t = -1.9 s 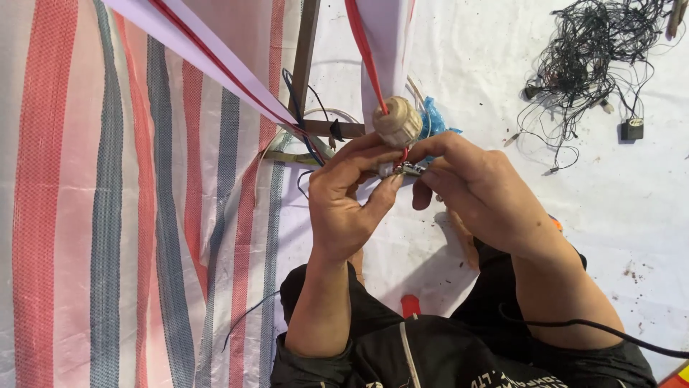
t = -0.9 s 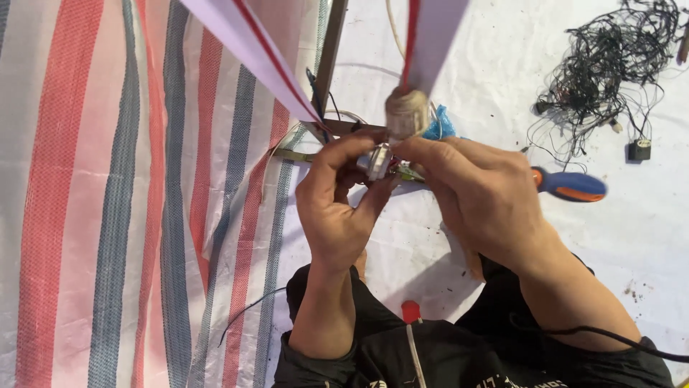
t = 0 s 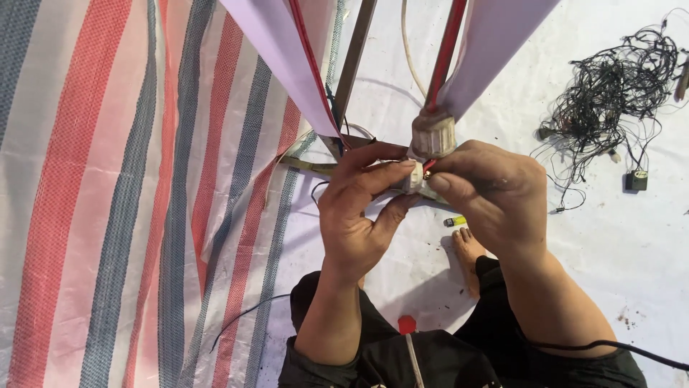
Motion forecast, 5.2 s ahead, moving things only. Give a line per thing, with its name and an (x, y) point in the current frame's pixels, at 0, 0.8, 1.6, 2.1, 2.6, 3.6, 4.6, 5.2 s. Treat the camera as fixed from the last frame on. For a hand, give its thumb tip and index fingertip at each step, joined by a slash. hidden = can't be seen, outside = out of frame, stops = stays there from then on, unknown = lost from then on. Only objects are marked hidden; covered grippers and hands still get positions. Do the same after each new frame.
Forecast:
blue and orange screwdriver: hidden (448, 210) (597, 215) (578, 210) (598, 198) (575, 193) (571, 193) (596, 196)
beige ribbed lamp socket housing on red wire: (434, 135) (429, 136) (427, 143) (426, 151) (414, 148) (405, 145) (406, 145) (401, 154)
small white lamp socket insert with terminals: (413, 177) (411, 175) (396, 175) (393, 184) (385, 179) (372, 182) (374, 181) (378, 189)
left hand: (420, 199)/(409, 169) (416, 194)/(412, 165) (417, 197)/(405, 164) (408, 198)/(406, 171) (398, 194)/(396, 165) (387, 202)/(381, 164) (387, 198)/(382, 163) (387, 202)/(387, 173)
right hand: (427, 185)/(429, 175) (429, 179)/(424, 173) (477, 187)/(470, 174) (436, 192)/(433, 180) (434, 177)/(421, 176) (418, 182)/(412, 177) (418, 178)/(412, 176) (421, 179)/(410, 185)

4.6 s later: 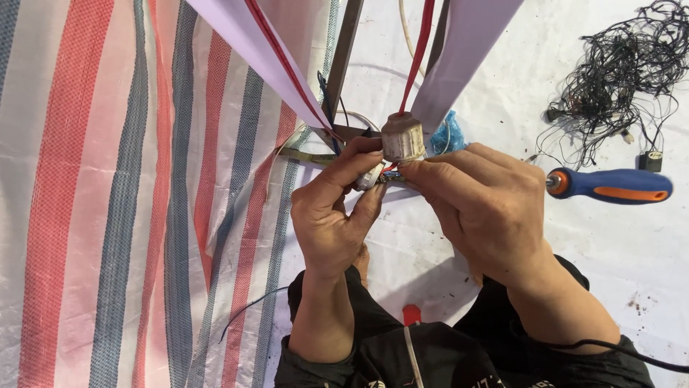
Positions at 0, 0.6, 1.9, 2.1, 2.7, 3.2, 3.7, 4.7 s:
blue and orange screwdriver: (573, 183) (599, 186) (551, 204) (549, 201) (591, 175) (579, 246) (546, 243) (534, 228)
beige ribbed lamp socket housing on red wire: (403, 138) (398, 147) (400, 133) (400, 135) (401, 151) (382, 132) (377, 125) (405, 135)
left hand: (385, 193)/(378, 157) (385, 196)/(384, 167) (388, 187)/(378, 155) (384, 188)/(376, 156) (379, 199)/(379, 169) (377, 175)/(377, 151) (376, 164)/(377, 142) (392, 189)/(383, 154)
right hand: (415, 171)/(408, 169) (418, 172)/(407, 178) (413, 173)/(409, 163) (411, 177)/(407, 168) (408, 172)/(402, 178) (415, 166)/(401, 160) (407, 161)/(399, 155) (417, 184)/(412, 169)

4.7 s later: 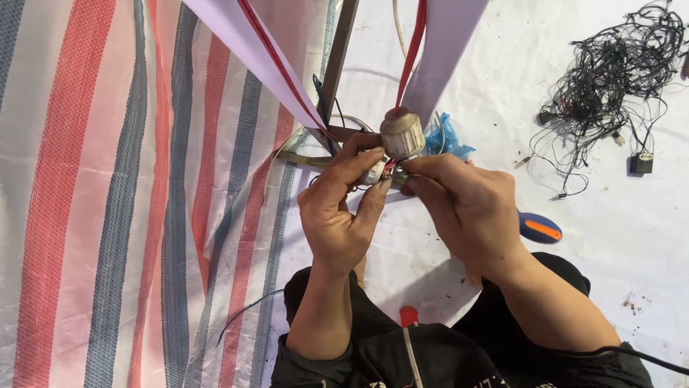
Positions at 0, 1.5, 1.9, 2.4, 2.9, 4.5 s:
blue and orange screwdriver: (530, 225) (546, 219) (605, 231) (582, 267) (623, 287) (568, 272)
beige ribbed lamp socket housing on red wire: (402, 135) (410, 141) (405, 138) (425, 137) (444, 139) (466, 124)
small white lamp socket insert with terminals: (376, 171) (381, 177) (374, 166) (395, 165) (427, 179) (445, 151)
left hand: (389, 188)/(381, 153) (389, 187)/(387, 167) (378, 186)/(367, 141) (390, 183)/(394, 141) (414, 185)/(420, 154) (445, 161)/(452, 121)
right hand: (415, 183)/(409, 168) (420, 193)/(415, 176) outside/(665, 120) (585, 249)/(571, 260) outside/(674, 267) (574, 305)/(570, 257)

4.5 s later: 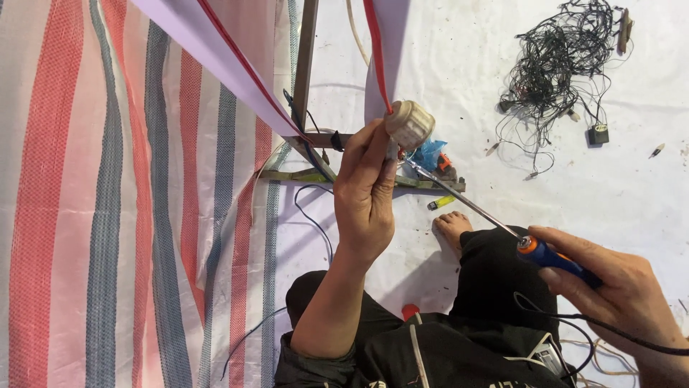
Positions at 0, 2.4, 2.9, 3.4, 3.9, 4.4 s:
blue and orange screwdriver: (535, 251) hidden hidden (603, 137) (506, 137) (499, 158)
beige ribbed lamp socket housing on red wire: (409, 124) (343, 101) (366, 110) (443, 98) (445, 93) (438, 97)
small white lamp socket insert with terminals: (394, 152) (330, 135) (349, 147) (424, 138) (429, 139) (427, 145)
left hand: (397, 161)/(395, 123) (330, 145)/(325, 116) (357, 160)/(348, 133) (425, 154)/(426, 122) (440, 149)/(438, 124) (439, 158)/(432, 129)

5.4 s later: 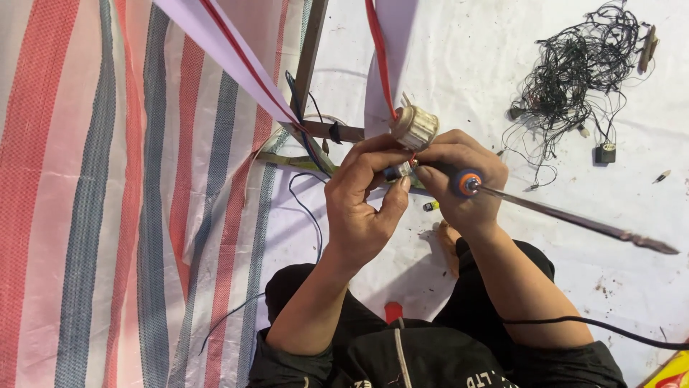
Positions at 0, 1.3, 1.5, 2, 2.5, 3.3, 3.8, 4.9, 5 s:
blue and orange screwdriver: (468, 184) (449, 195) (446, 193) (464, 177) (457, 168) (462, 174) (464, 176) (470, 181) (465, 183)
beige ribbed lamp socket housing on red wire: (415, 126) (402, 142) (404, 142) (413, 133) (417, 133) (415, 141) (415, 144) (406, 126) (410, 129)
small white lamp socket insert with terminals: (401, 169) (384, 177) (385, 177) (398, 175) (395, 171) (391, 165) (393, 170) (386, 169) (391, 172)
left hand: (408, 175)/(407, 157) (392, 181)/(392, 171) (393, 179)/(394, 170) (405, 180)/(407, 162) (403, 170)/(414, 157) (399, 175)/(394, 147) (398, 183)/(392, 157) (379, 177)/(391, 147) (388, 180)/(398, 152)
right hand: (417, 167)/(417, 158) (398, 178)/(399, 171) (397, 178)/(400, 171) (414, 171)/(410, 166) (403, 168)/(409, 164) (404, 167)/(410, 158) (403, 169)/(408, 161) (417, 174)/(422, 165) (416, 174)/(419, 164)

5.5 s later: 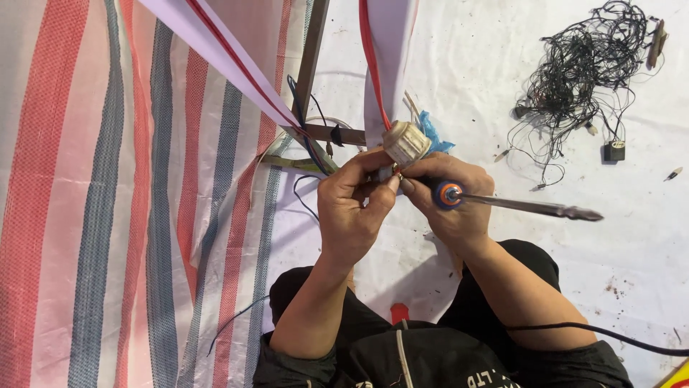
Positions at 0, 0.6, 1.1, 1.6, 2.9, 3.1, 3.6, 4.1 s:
blue and orange screwdriver: (449, 195) (448, 187) (490, 168) hidden (508, 196) (509, 190) (505, 191) (518, 188)
beige ribbed lamp socket housing on red wire: (406, 142) (408, 141) (377, 136) (382, 150) (367, 151) (369, 150) (371, 151) (355, 137)
small white lamp socket insert with terminals: (386, 172) (386, 172) (366, 174) (351, 191) (330, 194) (332, 192) (334, 191) (328, 189)
left hand: (394, 183)/(397, 161) (392, 183)/(396, 158) (363, 177)/(366, 157) (354, 194)/(364, 174) (338, 208)/(348, 187) (338, 205)/(350, 185) (340, 202)/(351, 181) (343, 210)/(338, 170)
right hand: (397, 180)/(405, 171) (396, 176)/(404, 170) (482, 155)/(454, 156) (455, 193)/(428, 198) (387, 193)/(374, 180) (386, 190)/(378, 183) (387, 189)/(379, 185) (395, 195)/(390, 182)

